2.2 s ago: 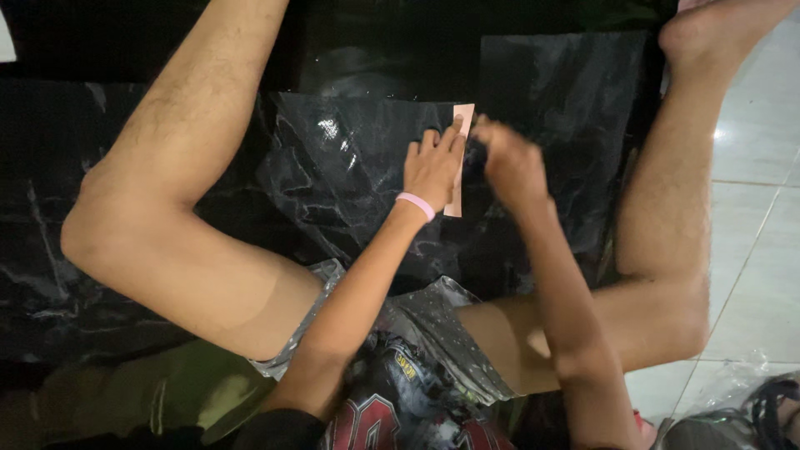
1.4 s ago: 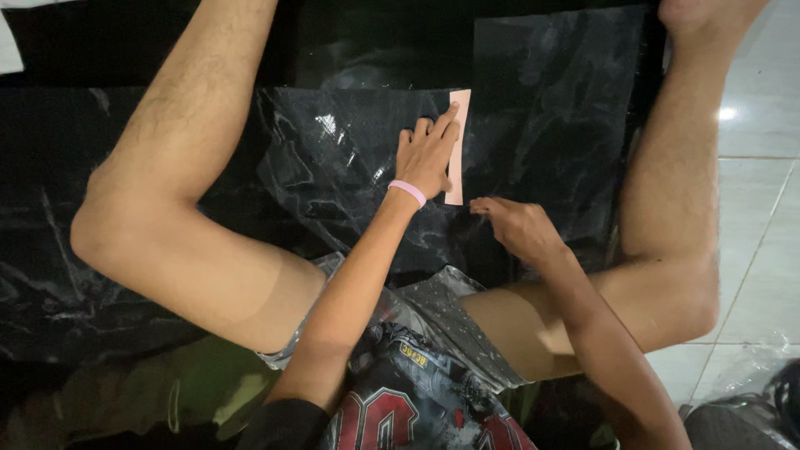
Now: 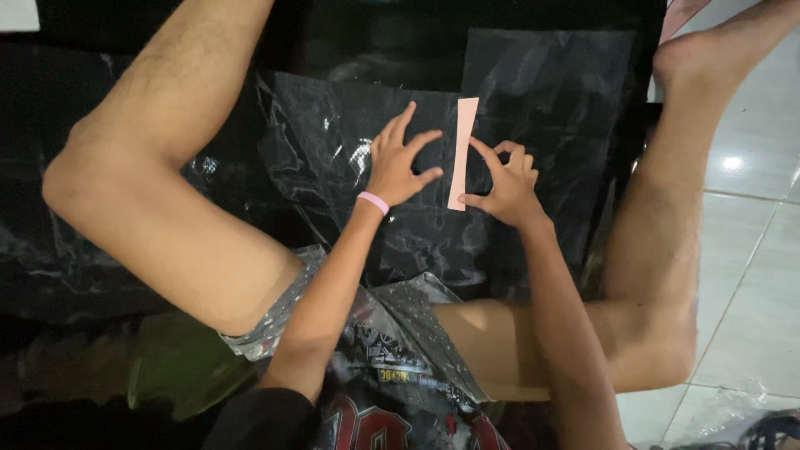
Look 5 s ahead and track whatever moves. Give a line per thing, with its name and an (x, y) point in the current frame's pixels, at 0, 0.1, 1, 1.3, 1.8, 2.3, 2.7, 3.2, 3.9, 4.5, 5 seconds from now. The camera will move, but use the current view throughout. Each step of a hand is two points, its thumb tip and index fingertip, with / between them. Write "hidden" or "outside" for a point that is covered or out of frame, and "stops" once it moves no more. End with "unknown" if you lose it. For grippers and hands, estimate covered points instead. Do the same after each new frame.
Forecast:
pink hourglass-shaped paper template: (461, 154) (461, 152) (461, 151) (460, 152) (458, 150) (457, 138) stops
thin pen refill: hidden hidden hidden hidden hidden hidden hidden hidden (491, 100) (464, 213) (465, 211)
left hand: (440, 176)/(441, 134) (445, 187)/(449, 142) (451, 201)/(460, 147) (448, 201)/(457, 147) (450, 202)/(458, 149) (460, 185)/(476, 150) (472, 169)/(490, 155) (458, 192)/(477, 167) (491, 156)/(477, 128) (449, 185)/(455, 171) (448, 186)/(454, 171)
right hand: (462, 207)/(475, 143) (461, 204)/(472, 142) (462, 210)/(474, 148) (464, 211)/(472, 149) (462, 211)/(472, 148) (501, 147)/(519, 122) (455, 204)/(449, 199) (474, 157)/(476, 150) (513, 103)/(500, 100) (481, 236)/(464, 224) (489, 221)/(475, 213)

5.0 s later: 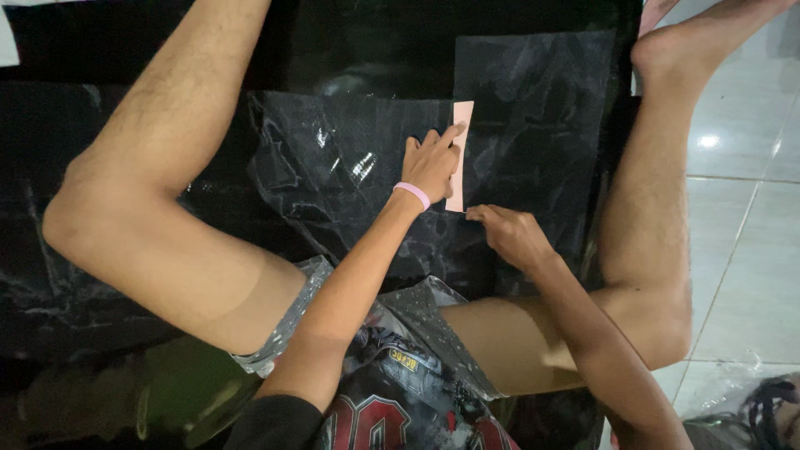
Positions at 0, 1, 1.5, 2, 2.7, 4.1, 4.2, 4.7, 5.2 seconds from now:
pink hourglass-shaped paper template: (459, 156) (430, 166) (428, 154) (498, 107) (498, 107) (484, 96) (482, 93) (483, 88) (484, 85)
left hand: (444, 189)/(449, 174) (424, 202)/(428, 182) (407, 167)/(403, 158) (451, 174)/(454, 156) (446, 192)/(441, 168) (466, 155)/(469, 84) stops
right hand: (488, 220)/(473, 214) (564, 109)/(562, 93) outside outside outside (477, 151)/(481, 90) (477, 150)/(477, 90) (476, 151)/(486, 82) (475, 152)/(485, 83)

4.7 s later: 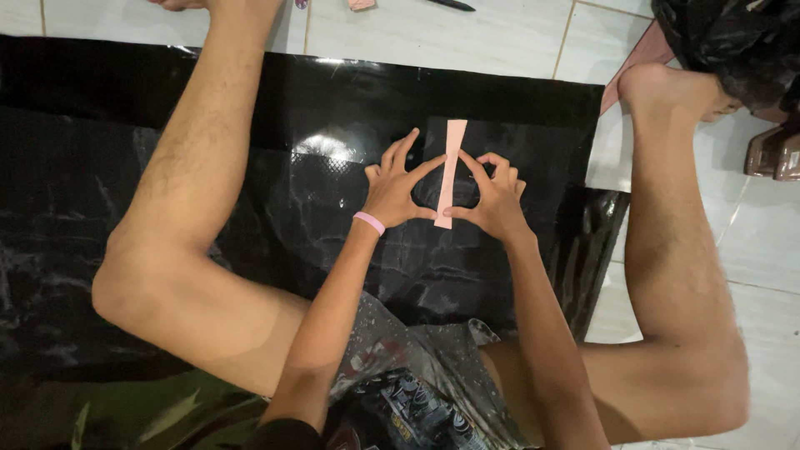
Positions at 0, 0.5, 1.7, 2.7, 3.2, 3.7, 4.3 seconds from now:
left hand: (433, 226)/(446, 160) (432, 227)/(446, 162) (434, 226)/(446, 159) (443, 210)/(463, 172) (446, 224)/(474, 195) (438, 204)/(470, 164) (477, 165)/(468, 155)
right hand: (445, 220)/(460, 158) (444, 221)/(459, 159) (444, 218)/(460, 158) (500, 138)/(496, 131) (448, 219)/(437, 216) (475, 118)/(461, 114) (499, 126)/(485, 121)

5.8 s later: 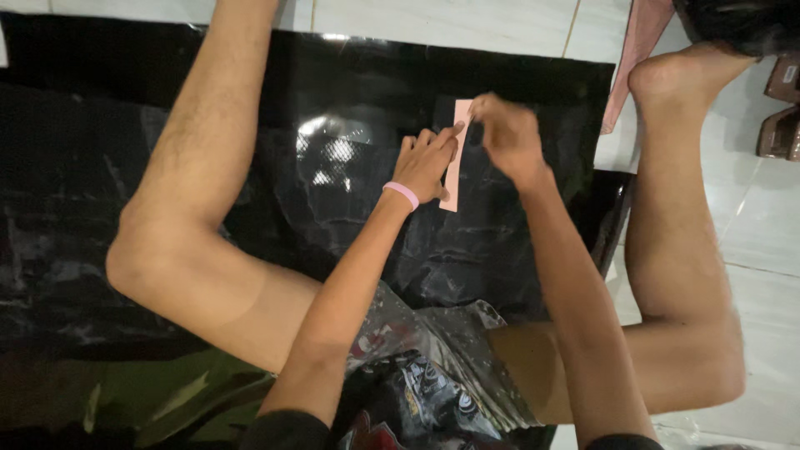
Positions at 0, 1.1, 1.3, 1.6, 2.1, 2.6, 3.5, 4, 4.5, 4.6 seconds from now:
pink hourglass-shaped paper template: (455, 155) (479, 159) (480, 158) (481, 158) (481, 158) (482, 157) (482, 147) stops
left hand: (444, 200)/(455, 153) (459, 195)/(467, 147) (460, 197)/(472, 146) (460, 198)/(473, 146) (460, 199)/(472, 147) (461, 199)/(472, 147) (486, 170)/(484, 142) (478, 212)/(497, 183) (463, 199)/(489, 163) (458, 188)/(488, 146)
right hand: (485, 115)/(473, 111) (473, 213)/(484, 164) (472, 213)/(483, 166) (472, 212)/(483, 166) (472, 213)/(482, 166) (473, 212)/(481, 165) (542, 137)/(547, 126) (470, 198)/(463, 205) (489, 153)/(485, 144) (505, 119)/(489, 110)

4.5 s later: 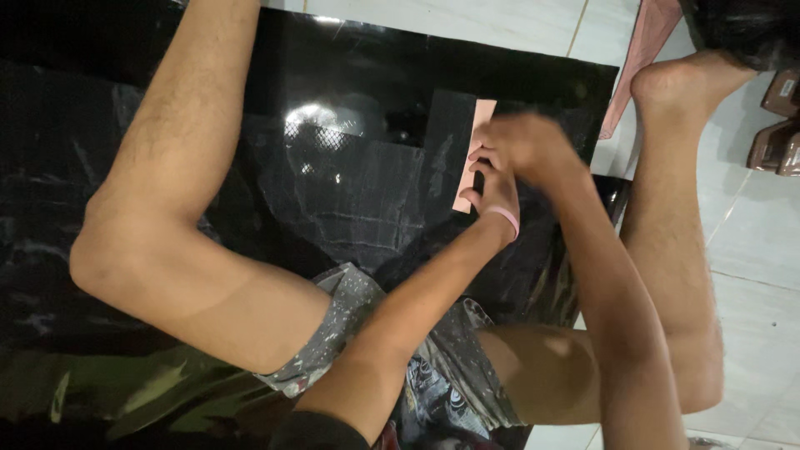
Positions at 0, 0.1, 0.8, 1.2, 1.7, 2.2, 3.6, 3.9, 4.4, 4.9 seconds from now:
pink hourglass-shaped paper template: (471, 156) (471, 156) (471, 156) (471, 156) (471, 156) (471, 156) (519, 154) stops
thin pen refill: hidden hidden (498, 105) (464, 223) (478, 167) (494, 100) hidden hidden hidden hidden
left hand: (456, 195)/(484, 159) (451, 184)/(484, 143) (464, 168)/(469, 150) (449, 190)/(458, 165) (452, 190)/(458, 170) (450, 194)/(454, 172) (470, 196)/(488, 138) (471, 196)/(489, 137) (472, 200)/(485, 139) (491, 172)/(515, 150)
right hand: (485, 151)/(481, 141) (503, 116)/(488, 106) (524, 116)/(509, 106) (481, 243)/(467, 236) (498, 224)/(484, 215) (505, 93)/(498, 95) (483, 210)/(496, 159) (484, 210)/(497, 159) (484, 210)/(497, 161) (496, 200)/(481, 180)

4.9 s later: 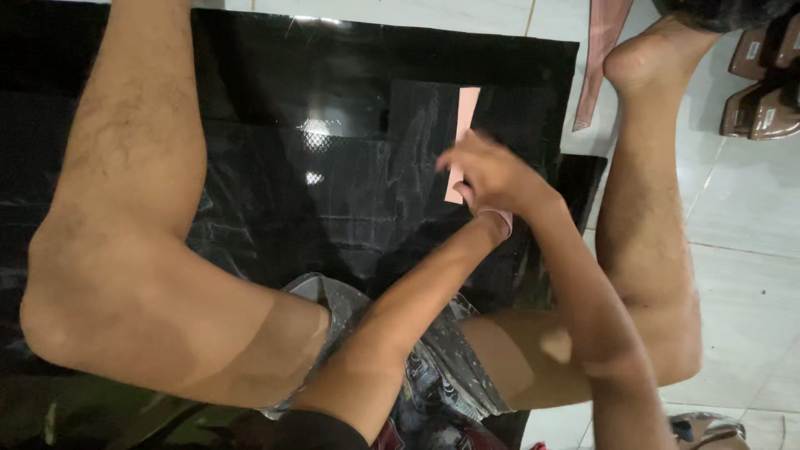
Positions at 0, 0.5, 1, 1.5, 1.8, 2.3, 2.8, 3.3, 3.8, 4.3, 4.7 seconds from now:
pink hourglass-shaped paper template: (460, 140) (460, 140) (460, 140) (460, 140) (460, 140) (460, 140) (460, 140) (507, 148) stops
thin pen refill: hidden hidden hidden (485, 92) (475, 137) (459, 205) hidden hidden hidden hidden hidden
left hand: (460, 161)/(483, 137) (460, 176)/(476, 153) (453, 170)/(473, 133) (464, 144)/(465, 134) (446, 176)/(452, 149) (448, 178)/(453, 151) (448, 184)/(451, 159) (466, 197)/(468, 167) (462, 166)/(461, 131) (463, 184)/(474, 131) (463, 185)/(475, 131)
right hand: (466, 189)/(450, 170) (464, 186)/(457, 181) (489, 92)/(475, 83) (512, 103)/(498, 95) (469, 213)/(456, 202) (490, 219)/(469, 209) (483, 152)/(470, 148) (552, 135)/(547, 131) (478, 200)/(494, 147) (470, 197)/(484, 147) (471, 196)/(483, 147)

